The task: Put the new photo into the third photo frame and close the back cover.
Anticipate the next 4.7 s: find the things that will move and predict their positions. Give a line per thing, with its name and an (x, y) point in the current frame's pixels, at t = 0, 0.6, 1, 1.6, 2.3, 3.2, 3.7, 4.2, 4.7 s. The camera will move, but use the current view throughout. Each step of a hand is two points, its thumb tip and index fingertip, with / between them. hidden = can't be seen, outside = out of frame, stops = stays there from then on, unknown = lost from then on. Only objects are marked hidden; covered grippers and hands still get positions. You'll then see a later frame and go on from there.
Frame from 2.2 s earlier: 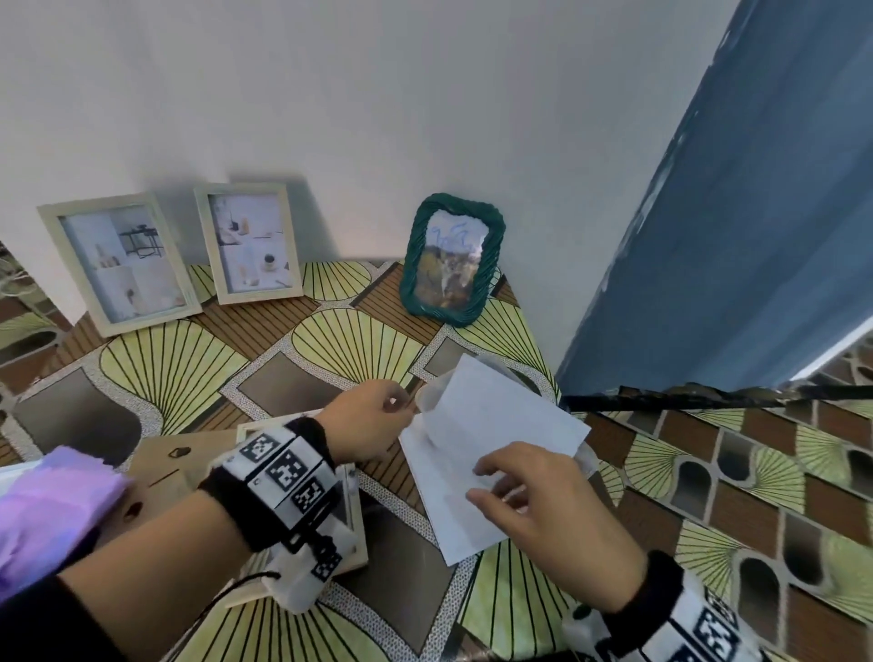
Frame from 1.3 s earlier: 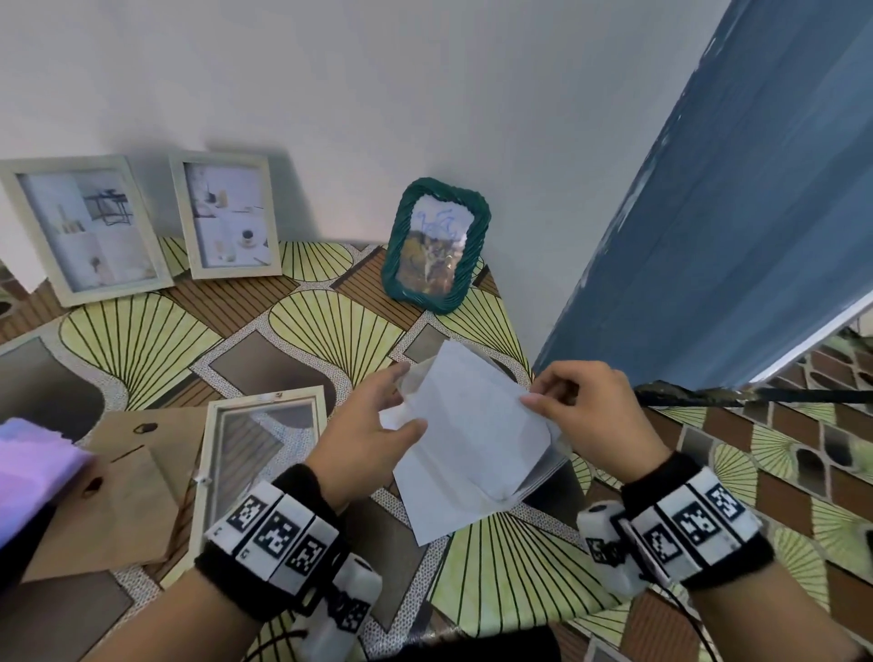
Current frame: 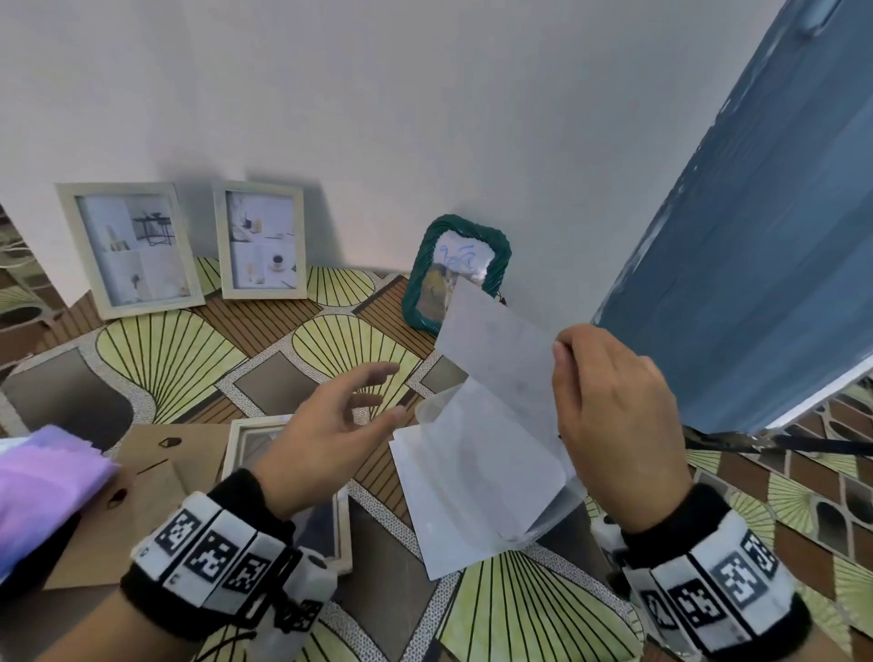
photo print with white back: (505, 358) (294, 457) (249, 497) (229, 515) (221, 534) (203, 573) stops
brown backing board with stand: (139, 498) (139, 498) (139, 498) (139, 498) (137, 509) (91, 604) (130, 545) (244, 513) (272, 505)
left hand: (402, 406)/(405, 362) (220, 555)/(219, 452) (218, 559)/(217, 461) (220, 559)/(216, 460) (181, 610)/(191, 479) (110, 631)/(164, 543) (147, 513)/(173, 478) (280, 540)/(309, 488) (238, 562)/(276, 464)
right hand: (569, 345)/(566, 363) (357, 442)/(356, 459) (332, 474)/(327, 457) (285, 526)/(305, 463) (293, 527)/(296, 452) (298, 531)/(304, 456) (304, 515)/(306, 453) (348, 476)/(339, 439) (351, 490)/(349, 465)

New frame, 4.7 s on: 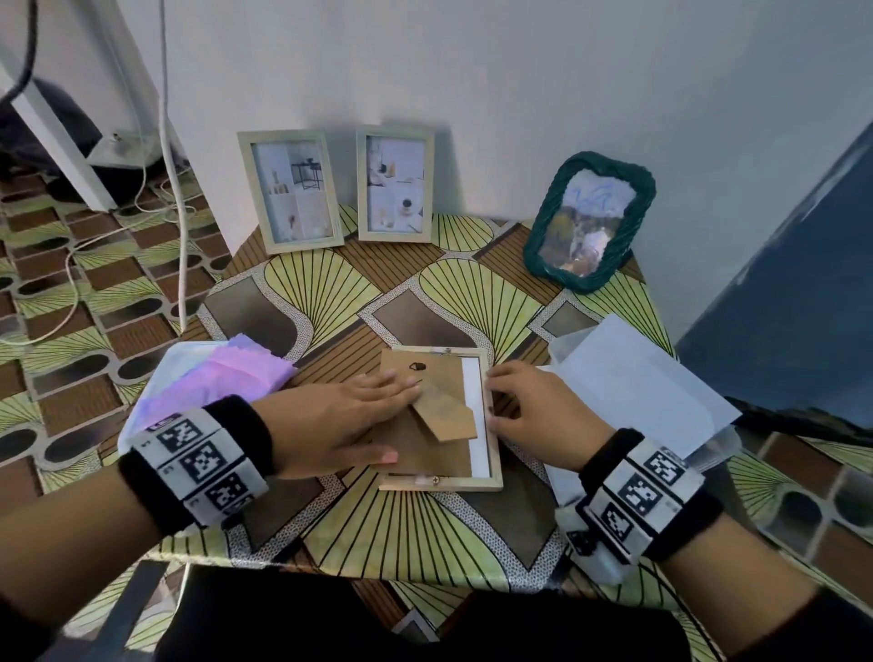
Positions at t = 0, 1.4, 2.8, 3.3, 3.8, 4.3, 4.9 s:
light wooden photo frame: (441, 419) (441, 419) (441, 419) (441, 419) (440, 417) (406, 426) (404, 424)
brown backing board with stand: (424, 412) (440, 418) (437, 419) (437, 419) (442, 419) (408, 427) (407, 424)
left hand: (395, 456)/(422, 381) (394, 414)/(389, 399) (392, 398)/(394, 399) (388, 414)/(382, 400) (385, 407)/(379, 410) (352, 449)/(361, 412) (372, 471)/(368, 390)
right hand: (484, 414)/(480, 393) (439, 427)/(434, 390) (436, 428)/(432, 383) (430, 440)/(442, 410) (480, 412)/(493, 421) (458, 423)/(469, 429) (454, 431)/(454, 417)

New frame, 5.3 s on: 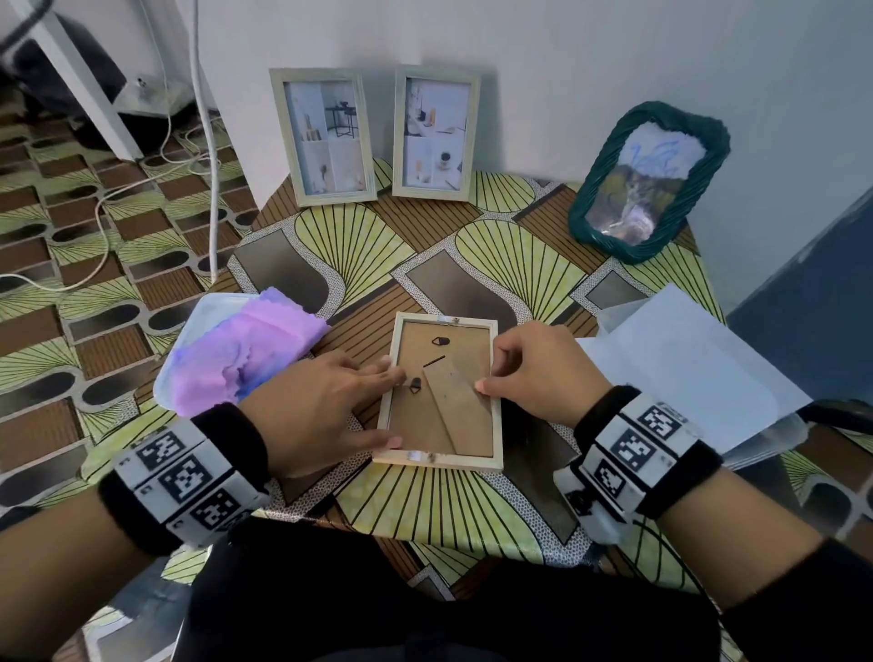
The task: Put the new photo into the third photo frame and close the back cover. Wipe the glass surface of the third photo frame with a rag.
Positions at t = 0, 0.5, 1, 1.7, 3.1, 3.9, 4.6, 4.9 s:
light wooden photo frame: (441, 390) (441, 390) (436, 394) (437, 401) (457, 351) (422, 380) (416, 384) (416, 384)
left hand: (402, 437)/(410, 362) (369, 511)/(397, 457) (370, 422)/(372, 360) (382, 427)/(386, 363) (359, 365)/(393, 336) (363, 401)/(388, 377) (245, 401)/(260, 339) (244, 366)/(250, 328)
right hand: (477, 383)/(507, 387) (471, 361)/(456, 319) (510, 409)/(537, 428) (498, 425)/(510, 419) (542, 287)/(522, 342) (455, 348)/(442, 336) (433, 409)/(456, 346) (436, 407)/(455, 348)

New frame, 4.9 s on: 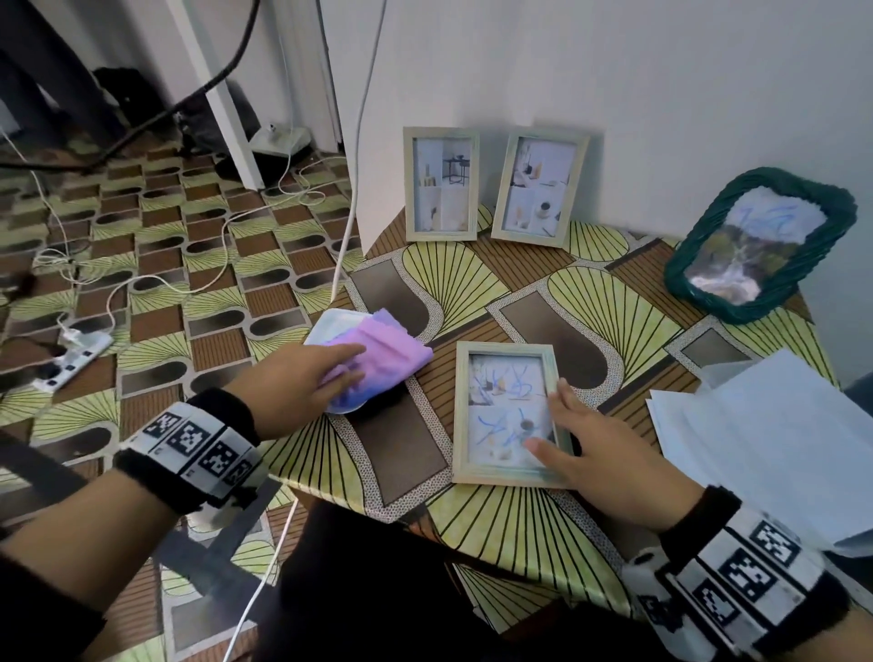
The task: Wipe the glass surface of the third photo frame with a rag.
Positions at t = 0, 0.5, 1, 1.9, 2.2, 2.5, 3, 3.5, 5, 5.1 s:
pink and purple rag: (375, 358) (366, 360) (370, 357) (365, 359) (356, 367) (356, 372) (359, 368) (361, 387) (523, 396) (509, 393)
left hand: (361, 375)/(366, 342) (345, 413)/(350, 368) (355, 369)/(353, 350) (350, 402)/(368, 375) (356, 346)/(386, 321) (381, 355)/(404, 327) (371, 343)/(374, 331) (347, 438)/(379, 383) (468, 370)/(479, 342) (459, 375)/(457, 329)
right hand: (529, 438)/(547, 384) (530, 436)/(547, 385) (529, 433)/(546, 385) (526, 437)/(534, 384) (528, 429)/(532, 386) (529, 429)/(537, 379) (528, 429)/(537, 378) (527, 432)/(537, 380) (525, 387)/(521, 332) (496, 427)/(482, 354)

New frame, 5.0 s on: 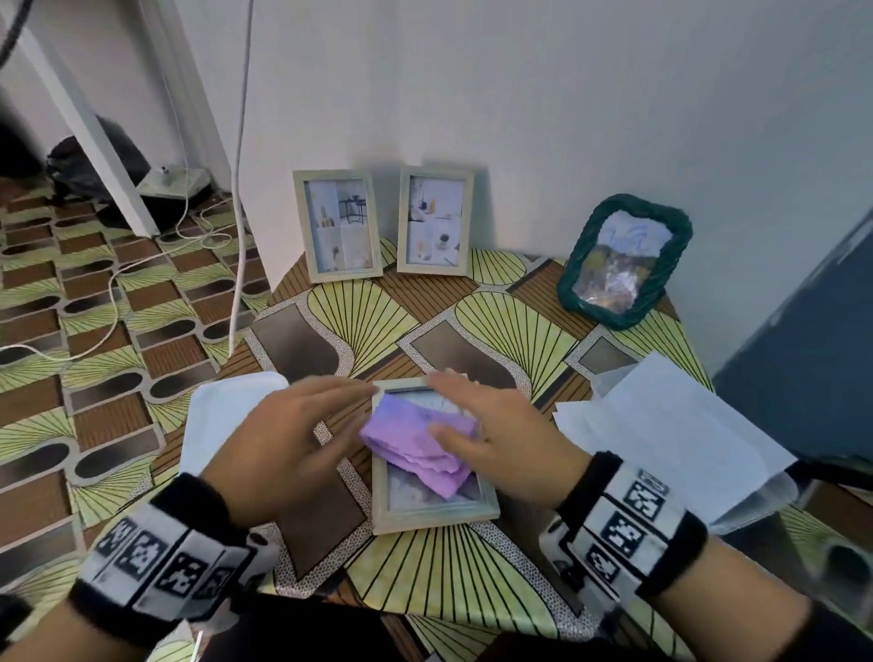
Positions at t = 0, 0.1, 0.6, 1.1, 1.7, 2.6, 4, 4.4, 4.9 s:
pink and purple rag: (417, 441) (406, 439) (417, 428) (431, 435) (452, 480) (443, 418) (450, 429) (442, 427) (441, 479)
left hand: (369, 418)/(381, 385) (362, 424)/(359, 373) (400, 517)/(400, 400) (415, 519)/(428, 389) (417, 523)/(430, 385) (418, 526)/(428, 387) (422, 502)/(431, 397) (421, 478)/(433, 397) (420, 479)/(432, 397)
right hand: (431, 424)/(423, 368) (408, 469)/(389, 395) (432, 480)/(411, 421) (451, 485)/(416, 430) (486, 518)/(428, 488) (445, 453)/(417, 400) (456, 456)/(432, 406) (442, 443)/(427, 399) (453, 502)/(413, 491)

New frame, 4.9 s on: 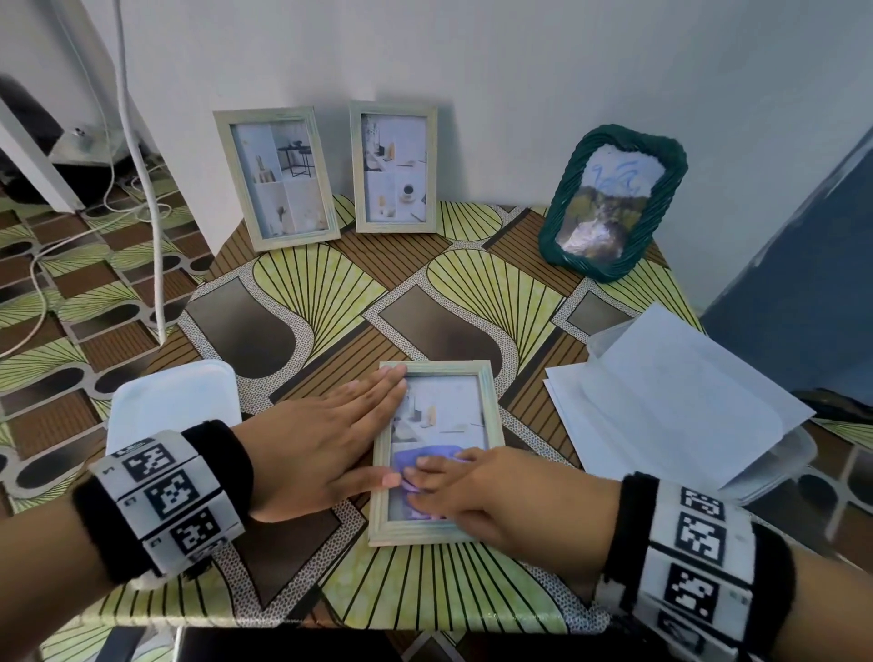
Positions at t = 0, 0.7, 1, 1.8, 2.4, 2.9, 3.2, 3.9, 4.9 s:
pink and purple rag: (424, 471) (438, 412) (414, 408) (446, 469) (434, 405) (464, 409) (490, 420) (409, 447) (418, 430)
left hand: (399, 475)/(407, 376) (396, 484)/(404, 377) (397, 503)/(401, 377) (395, 508)/(403, 378) (395, 507)/(401, 376) (402, 493)/(410, 361) (491, 451)/(502, 397) (361, 451)/(414, 429) (412, 463)/(438, 400)
right hand: (440, 497)/(392, 488) (455, 428)/(455, 442) (406, 419)/(409, 417) (472, 496)/(451, 499) (445, 406)/(438, 417) (501, 368)/(482, 365) (564, 391)/(518, 403) (522, 416)/(507, 408) (473, 518)/(476, 393)

